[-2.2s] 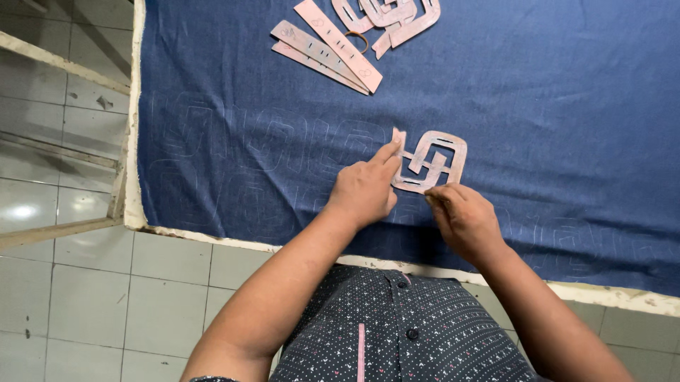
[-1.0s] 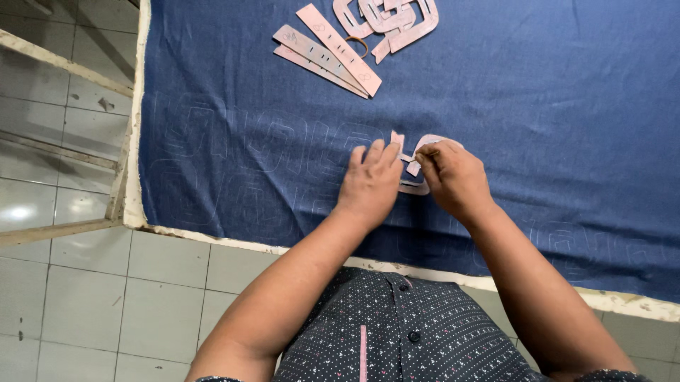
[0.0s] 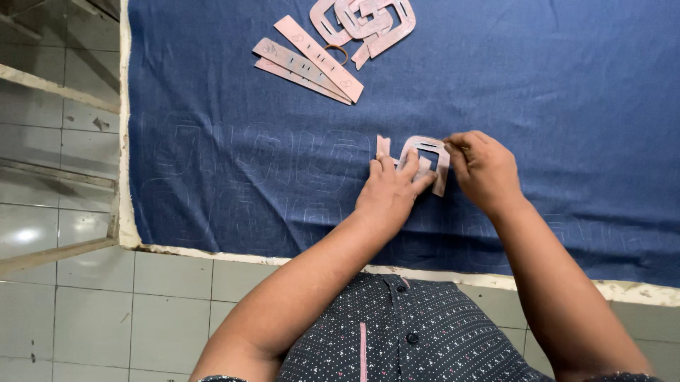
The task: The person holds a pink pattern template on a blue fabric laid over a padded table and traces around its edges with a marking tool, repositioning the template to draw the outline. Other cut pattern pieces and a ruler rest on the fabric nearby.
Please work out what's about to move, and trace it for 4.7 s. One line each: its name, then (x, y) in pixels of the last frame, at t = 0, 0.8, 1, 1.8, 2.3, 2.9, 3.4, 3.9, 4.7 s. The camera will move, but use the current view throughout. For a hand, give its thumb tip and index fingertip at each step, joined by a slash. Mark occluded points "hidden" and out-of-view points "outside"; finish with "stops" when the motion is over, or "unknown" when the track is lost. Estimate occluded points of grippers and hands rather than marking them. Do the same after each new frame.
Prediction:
small thin marking tool: (446, 143) (448, 200) (444, 195) (442, 171) (424, 146) (418, 171) (412, 181) (402, 187) (434, 145)
left hand: (409, 188)/(432, 174) (405, 189)/(430, 172) (404, 189)/(426, 169) (403, 187)/(420, 168) (399, 188)/(412, 171) (387, 176)/(403, 156) (387, 177)/(402, 154) (389, 181)/(403, 154) (398, 183)/(409, 166)
right hand: (448, 144)/(449, 141) (455, 206)/(456, 201) (446, 200)/(447, 195) (448, 172)/(451, 168) (426, 149)/(429, 145) (424, 175)/(425, 170) (415, 187)/(416, 181) (406, 195)/(407, 188) (439, 147)/(438, 145)

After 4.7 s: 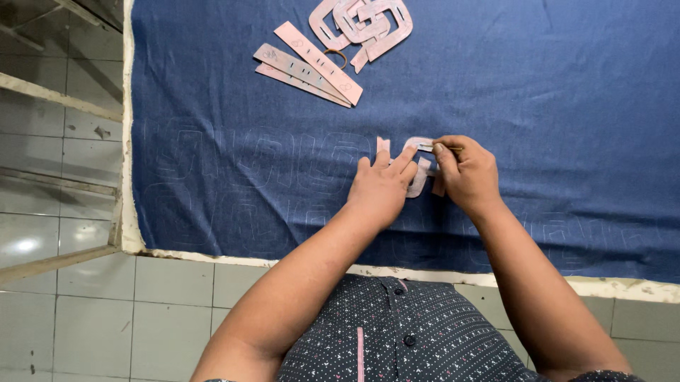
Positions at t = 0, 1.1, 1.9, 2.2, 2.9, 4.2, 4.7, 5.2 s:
pink interlocking S-shaped template: (411, 168) (487, 164) (479, 166) stops
small thin marking tool: (433, 146) (492, 217) (517, 193) (517, 195) (519, 195) (517, 197) (454, 163) (453, 137)
left hand: (398, 185)/(409, 168) (396, 191)/(404, 170) (432, 184)/(434, 155) (433, 186)/(437, 158) (433, 186)/(436, 158) (434, 189)/(439, 167) (445, 195)/(437, 174) (447, 188)/(438, 171)
right hand: (438, 149)/(437, 147) (497, 201)/(493, 205) (507, 198)/(508, 185) (508, 200)/(509, 186) (508, 199)/(508, 181) (506, 201)/(508, 182) (461, 160)/(459, 156) (458, 137)/(458, 137)

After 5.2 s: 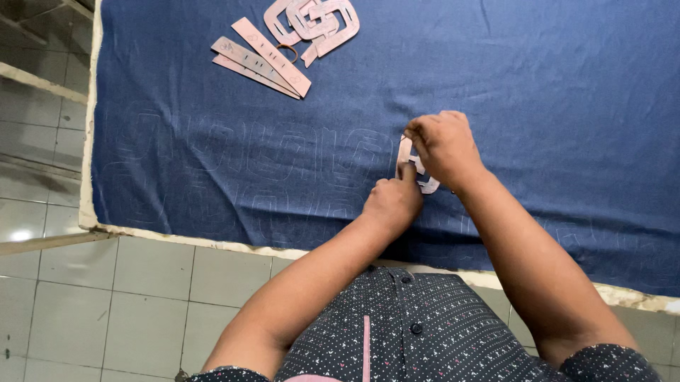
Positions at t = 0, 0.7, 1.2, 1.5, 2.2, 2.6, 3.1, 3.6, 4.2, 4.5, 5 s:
small thin marking tool: (405, 135) (421, 141) (416, 162) (436, 178) (446, 152) (458, 159) (453, 173) (435, 194) (406, 166) (423, 161) (424, 153)
left hand: (408, 187)/(400, 171) (400, 175)/(405, 161) (400, 179)/(406, 159) (398, 176)/(408, 165) (404, 180)/(424, 164) (408, 180)/(431, 168) (404, 179)/(432, 168) (397, 177)/(415, 159) (401, 182)/(404, 161) (402, 182)/(403, 161) (408, 178)/(410, 166)
right hand: (410, 135)/(410, 135) (422, 144)/(426, 142) (421, 168)/(423, 164) (435, 180)/(441, 178) (448, 154)/(453, 153) (458, 159)/(463, 159) (457, 174)/(461, 172) (436, 200)/(441, 197) (408, 171)/(411, 167) (425, 165)/(431, 163) (428, 152)/(433, 150)

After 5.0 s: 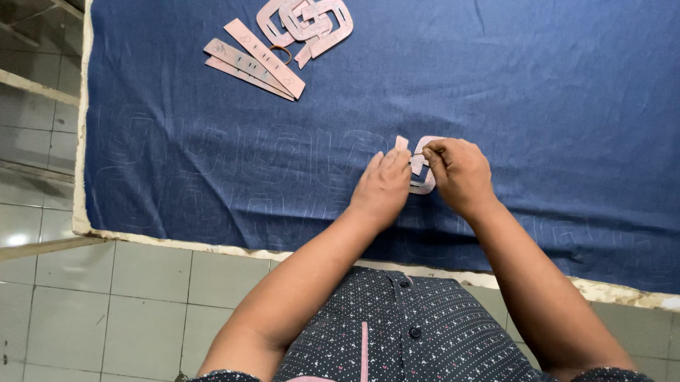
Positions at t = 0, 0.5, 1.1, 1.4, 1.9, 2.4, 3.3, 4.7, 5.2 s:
small thin marking tool: (421, 153) (444, 135) (465, 194) (464, 199) (456, 194) (459, 175) (445, 148) (417, 174) (412, 188)
left hand: (405, 178)/(407, 166) (413, 181)/(424, 164) (416, 189)/(437, 170) (415, 191)/(435, 173) (414, 191)/(434, 173) (413, 189)/(433, 171) (412, 188)/(428, 172) (405, 189)/(416, 151) (407, 189)/(415, 152)
right hand: (424, 152)/(429, 150) (446, 133)/(450, 134) (468, 198)/(473, 196) (469, 201)/(474, 198) (457, 197)/(461, 193) (462, 177)/(464, 175) (444, 150)/(448, 148) (420, 181)/(423, 177) (419, 194)/(422, 189)

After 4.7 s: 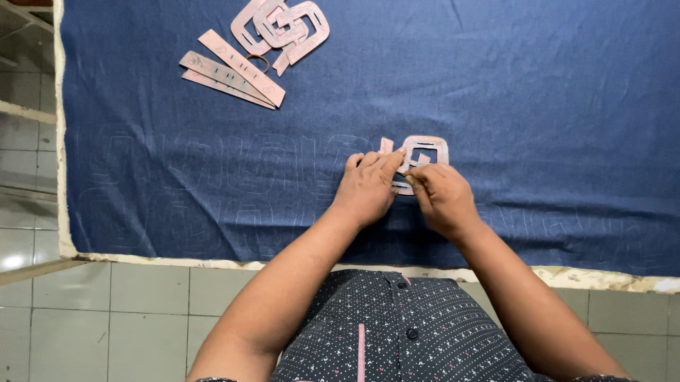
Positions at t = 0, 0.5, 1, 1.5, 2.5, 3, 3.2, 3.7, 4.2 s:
pink interlocking S-shaped template: (414, 166) (414, 166) (414, 166) (414, 166) (476, 161) (477, 169) stops
small thin marking tool: (405, 174) (401, 188) (441, 146) (445, 139) (514, 167) (511, 187) (513, 188) (520, 179) (520, 180)
left hand: (395, 189)/(403, 150) (397, 188)/(402, 152) (391, 180)/(407, 154) (387, 183)/(403, 154) (434, 193)/(426, 161) (435, 193)/(434, 156) stops
right hand: (409, 181)/(411, 177) (409, 194)/(411, 188) (446, 146)/(447, 144) (450, 138)/(451, 136) (498, 183)/(512, 159) (505, 195)/(505, 183) (504, 194)/(506, 181) (504, 183)/(509, 156) (504, 186)/(507, 157)

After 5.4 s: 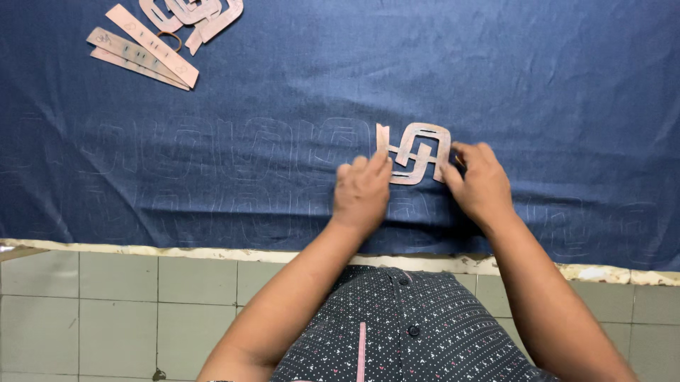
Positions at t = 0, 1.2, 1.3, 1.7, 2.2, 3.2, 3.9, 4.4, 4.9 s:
small thin marking tool: (459, 160) (387, 119) (387, 121) (399, 130) (397, 150) (428, 143) (435, 155) (432, 176) (400, 182)
left hand: (385, 182)/(387, 164) (389, 175)/(389, 162) (389, 174)/(390, 163) (383, 173)/(385, 162) (387, 175)/(386, 160) (389, 184)/(408, 158) (392, 184)/(420, 161) (390, 182)/(419, 162) (384, 184)/(387, 157)
right hand: (442, 164)/(449, 143) (387, 119)/(389, 119) (391, 120)/(393, 120) (401, 135)/(405, 135) (404, 157)/(404, 152) (431, 142)/(435, 140) (439, 160)/(441, 156) (433, 181)/(435, 177) (403, 189)/(407, 185)

